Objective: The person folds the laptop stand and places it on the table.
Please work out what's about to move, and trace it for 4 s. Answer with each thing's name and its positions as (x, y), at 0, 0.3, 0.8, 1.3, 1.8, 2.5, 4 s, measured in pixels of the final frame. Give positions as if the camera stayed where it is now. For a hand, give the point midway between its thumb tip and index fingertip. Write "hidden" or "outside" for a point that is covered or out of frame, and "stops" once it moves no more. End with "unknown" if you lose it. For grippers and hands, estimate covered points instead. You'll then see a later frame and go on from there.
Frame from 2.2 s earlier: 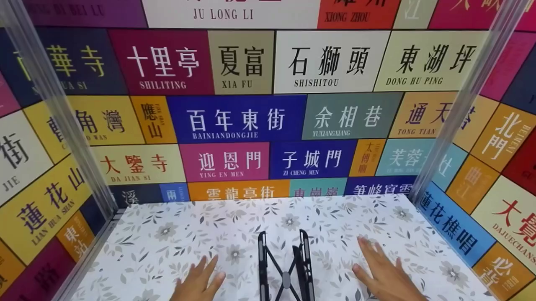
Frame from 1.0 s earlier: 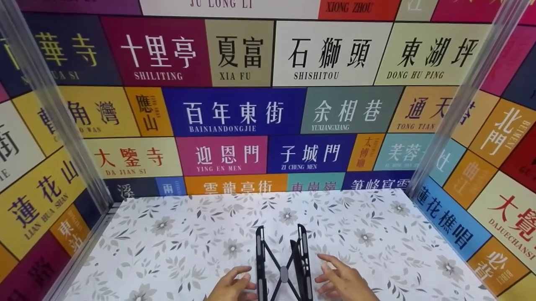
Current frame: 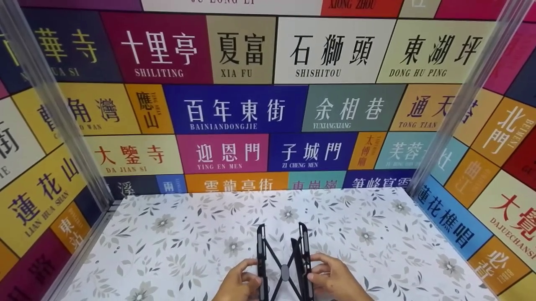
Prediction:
right hand: (312, 263) (311, 263) (309, 265) (309, 265) (308, 266) (307, 268) (304, 270)

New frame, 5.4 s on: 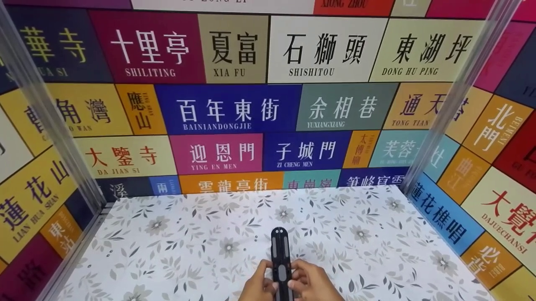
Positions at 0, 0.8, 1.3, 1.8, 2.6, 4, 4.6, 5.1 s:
left hand: (283, 270) (285, 283) (293, 289) (298, 290) (294, 290) (289, 296) stops
right hand: (292, 273) (296, 250) (286, 224) (283, 232) (284, 233) (288, 234) (291, 235) (294, 235)

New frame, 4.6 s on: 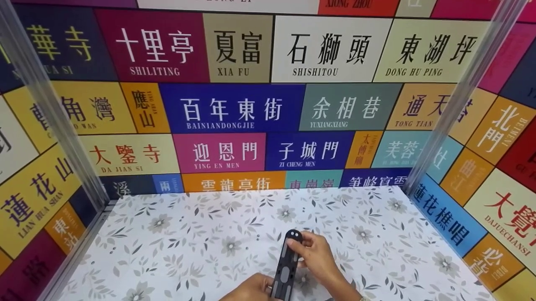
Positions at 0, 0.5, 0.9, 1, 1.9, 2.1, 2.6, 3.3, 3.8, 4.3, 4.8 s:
right hand: (293, 235) (296, 234) (299, 236) (300, 236) (307, 240) (307, 240) (308, 241) (311, 233) (312, 252) (313, 261) (314, 262)

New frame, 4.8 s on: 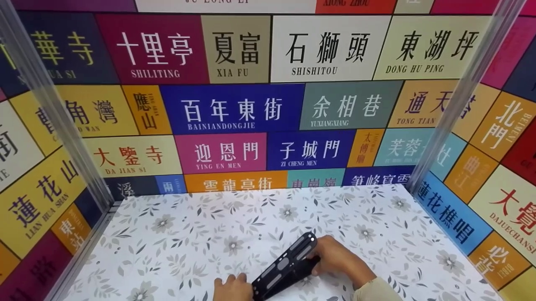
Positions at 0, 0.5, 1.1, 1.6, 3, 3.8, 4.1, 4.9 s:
left hand: (254, 294) (252, 289) (248, 277) (246, 273) (247, 259) (261, 258) (267, 262) (269, 259)
right hand: (316, 261) (319, 266) (323, 272) (322, 278) (317, 288) (319, 279) (321, 280) (320, 284)

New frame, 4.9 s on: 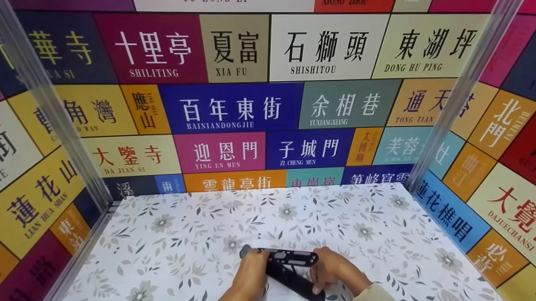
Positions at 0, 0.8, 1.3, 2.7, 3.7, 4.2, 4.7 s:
left hand: (269, 257) (272, 252) (273, 249) (281, 246) (278, 245) (266, 249) (269, 253)
right hand: (319, 283) (316, 290) (310, 290) (296, 299) outside (307, 258) (306, 250)

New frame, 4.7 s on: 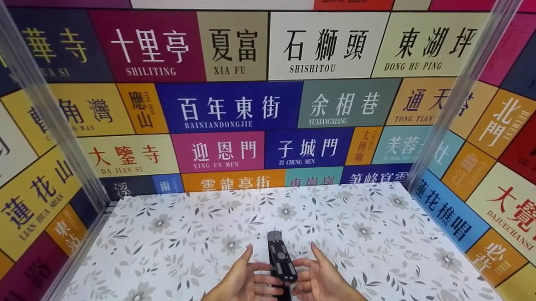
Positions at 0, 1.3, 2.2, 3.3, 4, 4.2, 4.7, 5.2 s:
left hand: (268, 253) (272, 254) (272, 243) (281, 257) (279, 271) (277, 272) (284, 279) unknown
right hand: (305, 250) (301, 250) (299, 241) (289, 255) (289, 266) (289, 268) (288, 273) unknown

